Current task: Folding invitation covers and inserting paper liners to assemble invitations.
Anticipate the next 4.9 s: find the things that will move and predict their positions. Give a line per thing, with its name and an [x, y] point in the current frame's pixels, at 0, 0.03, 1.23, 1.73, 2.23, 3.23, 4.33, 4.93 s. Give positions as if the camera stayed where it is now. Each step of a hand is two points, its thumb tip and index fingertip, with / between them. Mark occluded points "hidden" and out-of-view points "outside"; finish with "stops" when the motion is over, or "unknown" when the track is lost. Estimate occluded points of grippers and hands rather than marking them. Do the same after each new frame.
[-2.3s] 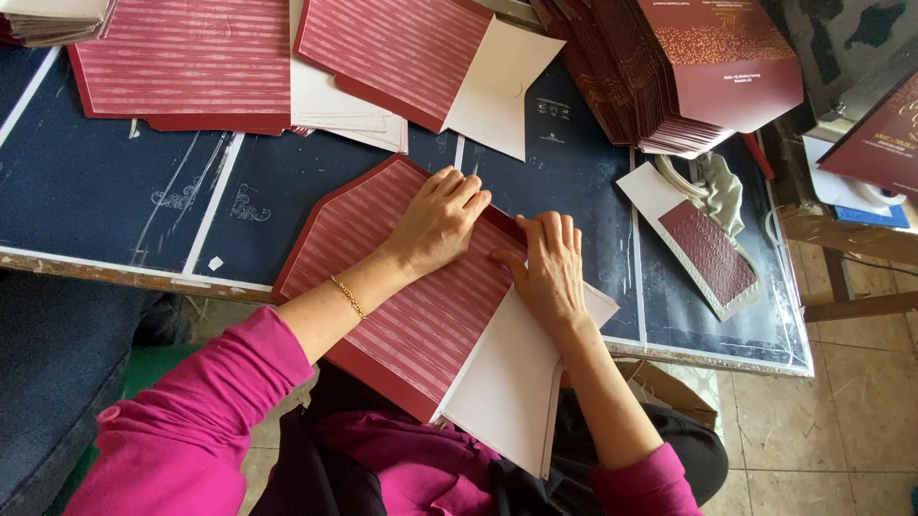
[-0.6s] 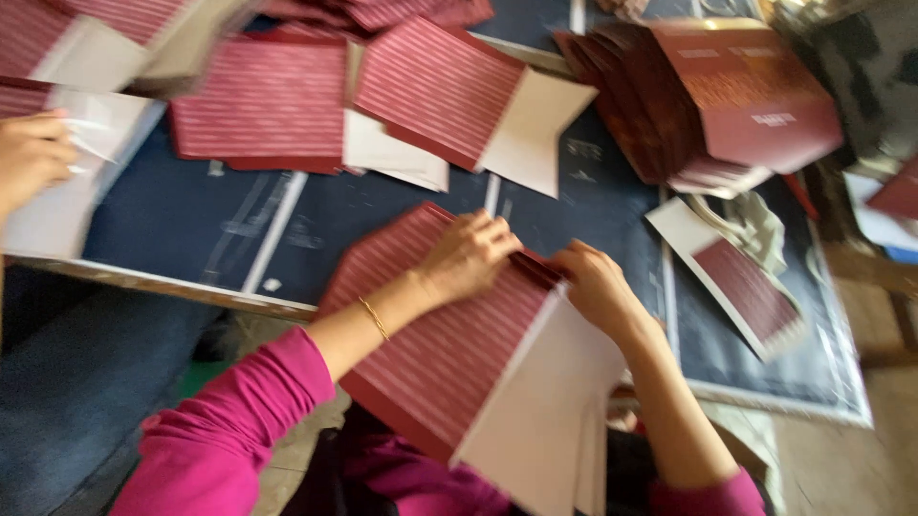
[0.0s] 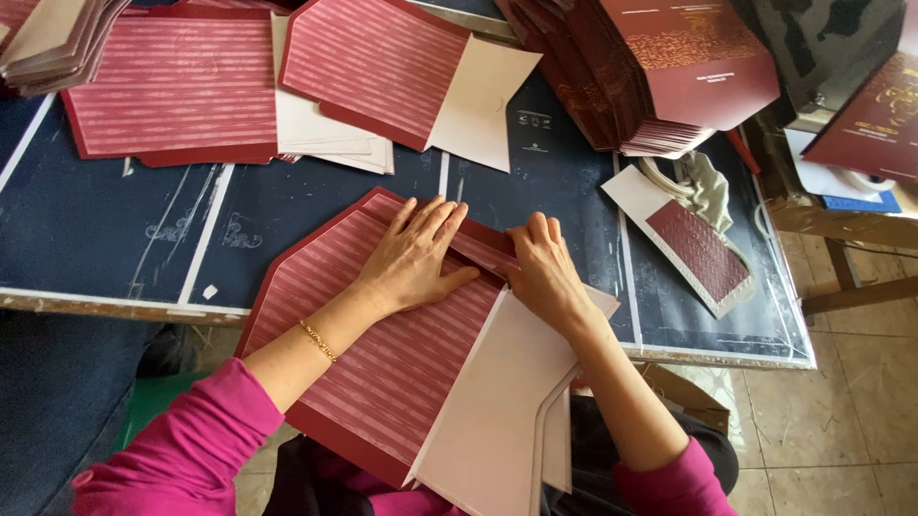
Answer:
stack of maroon striped invitation covers with white flaps: [423, 351] [422, 352] [521, 170] [448, 263] [418, 277] [412, 281] [396, 290] [388, 294]
left hand: [476, 273]/[466, 208] [476, 272]/[465, 206] [398, 78]/[399, 88] [376, 315]/[349, 319] [489, 231]/[510, 216] [501, 215]/[507, 221] [469, 226]/[489, 217] [457, 225]/[477, 221]
right hand: [502, 269]/[510, 233] [504, 269]/[512, 234] [586, 319]/[607, 269] [530, 267]/[542, 231] [500, 253]/[527, 237] [543, 265]/[525, 259] [511, 262]/[512, 251] [509, 264]/[516, 250]

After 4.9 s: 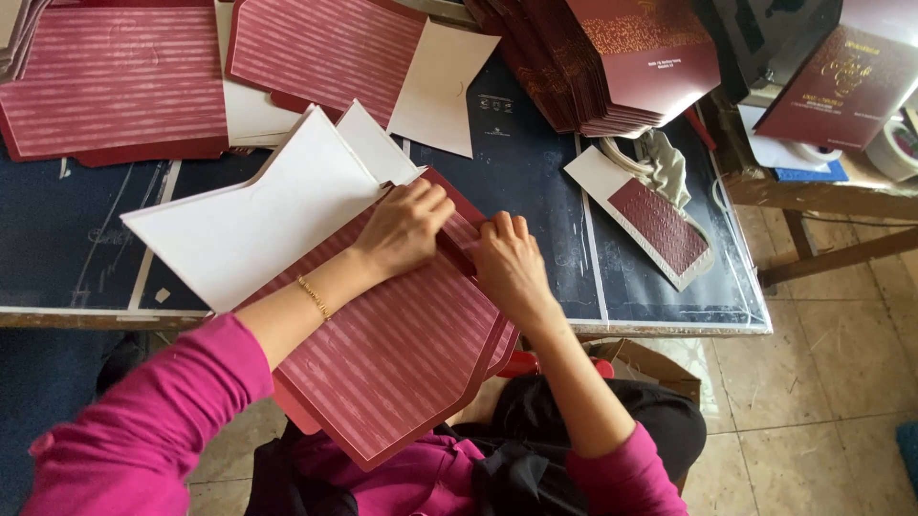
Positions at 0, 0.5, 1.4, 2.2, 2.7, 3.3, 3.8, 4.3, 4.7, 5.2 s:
stack of maroon striped invitation covers with white flaps: [359, 287] [361, 284] [354, 247] [388, 236] [399, 272] [407, 267] [382, 279] [377, 267] [379, 266] [368, 275]
left hand: [426, 215]/[446, 211] [427, 214]/[451, 199] [440, 181]/[435, 161] [492, 107]/[464, 110] [475, 277]/[485, 238] [441, 201]/[454, 194] [463, 279]/[467, 255] [423, 231]/[436, 222] [494, 235]/[506, 201] [466, 264]/[465, 251]
right hand: [479, 253]/[486, 238] [470, 247]/[477, 229] [533, 308]/[556, 268] [537, 303]/[565, 261] [510, 279]/[548, 243] [442, 260]/[456, 214] [500, 273]/[543, 248] [469, 247]/[463, 197] [448, 284]/[449, 266] [500, 270]/[548, 240]

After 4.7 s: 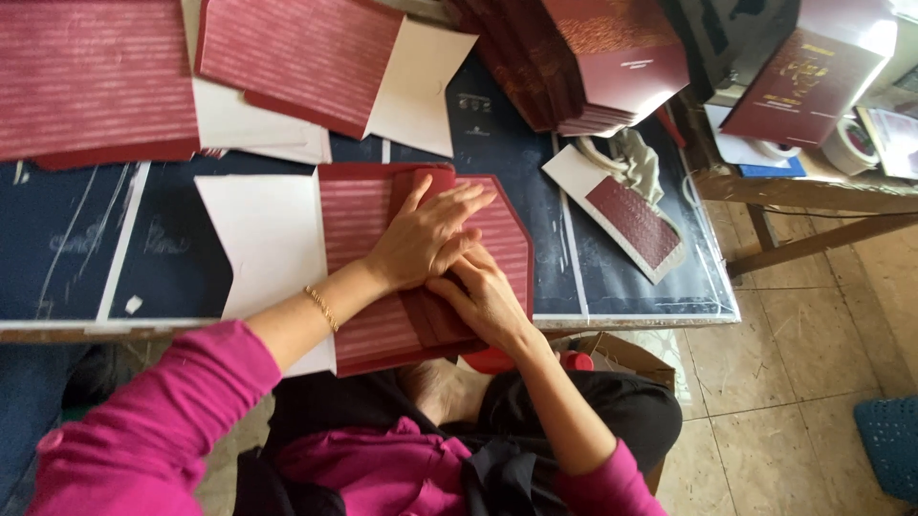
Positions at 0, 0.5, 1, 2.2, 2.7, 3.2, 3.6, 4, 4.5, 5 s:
stack of maroon striped invitation covers with white flaps: [361, 267] [350, 276] [336, 274] [384, 185] [343, 256] [377, 193] [446, 237] [381, 275] [381, 268] [384, 268]
left hand: [480, 234]/[491, 199] [451, 263]/[450, 250] [438, 244]/[444, 232] [408, 91]/[417, 94] [429, 233]/[455, 217] [497, 195]/[523, 192] [509, 56]/[541, 56] [449, 228]/[491, 224] [456, 226]/[468, 237] [472, 226]/[484, 224]
right hand: [433, 285]/[434, 265] [486, 269]/[533, 238] [443, 247]/[454, 199] [517, 284]/[558, 223] [469, 298]/[465, 287] [643, 252]/[638, 233] [588, 302]/[584, 274] [482, 304]/[489, 286] [477, 296]/[496, 289] [483, 271]/[499, 237]

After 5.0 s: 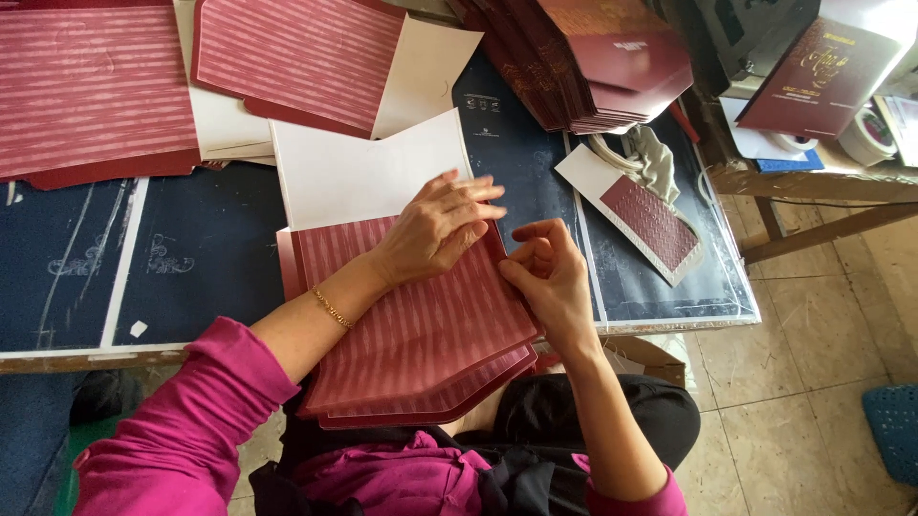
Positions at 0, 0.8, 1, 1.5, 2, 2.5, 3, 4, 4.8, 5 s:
stack of maroon striped invitation covers with white flaps: [399, 272] [404, 273] [404, 274] [394, 269] [398, 271] [396, 271] [390, 278] [395, 275] [366, 258] [383, 259]
left hand: [486, 226]/[498, 223] [451, 208]/[448, 213] [456, 210]/[457, 212] [457, 213]/[445, 210] [472, 208]/[450, 203] [474, 213]/[463, 205] [490, 219]/[470, 209] [488, 230]/[473, 216] [448, 222]/[442, 217] [452, 219]/[443, 219]
right hand: [500, 271]/[515, 236] [513, 249]/[518, 252] [485, 245]/[482, 242] [481, 286]/[492, 263] [506, 250]/[504, 251] [475, 261]/[493, 254] [483, 259]/[488, 262] [481, 259]/[481, 264] unknown

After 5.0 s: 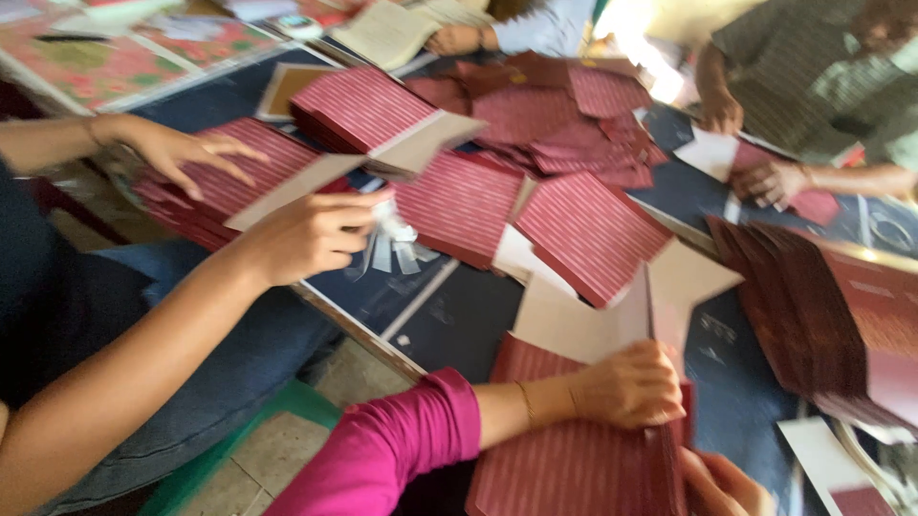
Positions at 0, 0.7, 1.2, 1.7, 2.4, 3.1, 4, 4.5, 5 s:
stack of maroon striped invitation covers with white flaps: [581, 401] [605, 416] [588, 416] [587, 415] [597, 408] [601, 411] [599, 413] [593, 409] [592, 409]
left hand: [680, 407]/[669, 402] [717, 430]/[713, 412] [715, 435]/[699, 408] [678, 372]/[660, 377] [694, 385]/[669, 387] [721, 423]/[699, 412] [714, 408]/[693, 404] [695, 387]/[671, 393] [701, 393]/[685, 390]
right hand: [682, 461]/[679, 460] outside/[705, 477] [684, 482]/[699, 491] [680, 468]/[700, 460] [688, 450]/[694, 453] [691, 452]/[700, 452] [714, 449]/[696, 435] [692, 445]/[703, 453] [686, 443]/[698, 431]

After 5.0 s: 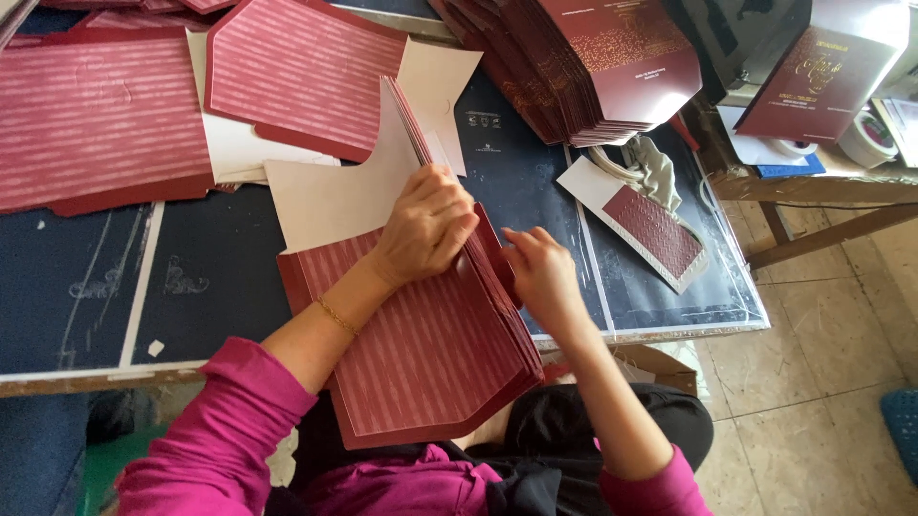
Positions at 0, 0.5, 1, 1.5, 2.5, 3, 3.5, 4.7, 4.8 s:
left hand: [479, 212]/[469, 215] [469, 219]/[463, 226] [470, 220]/[467, 222] [471, 218]/[467, 223] [498, 220]/[491, 217] [488, 217]/[476, 223] [470, 211]/[466, 219] [492, 216]/[485, 212] [487, 216]/[480, 213]
right hand: [497, 256]/[502, 239] [502, 252]/[509, 266] [496, 255]/[507, 257] [522, 231]/[506, 244] [513, 230]/[499, 254] [508, 248]/[496, 247] [499, 259]/[513, 254] [507, 232]/[502, 253] [496, 245]/[491, 257]

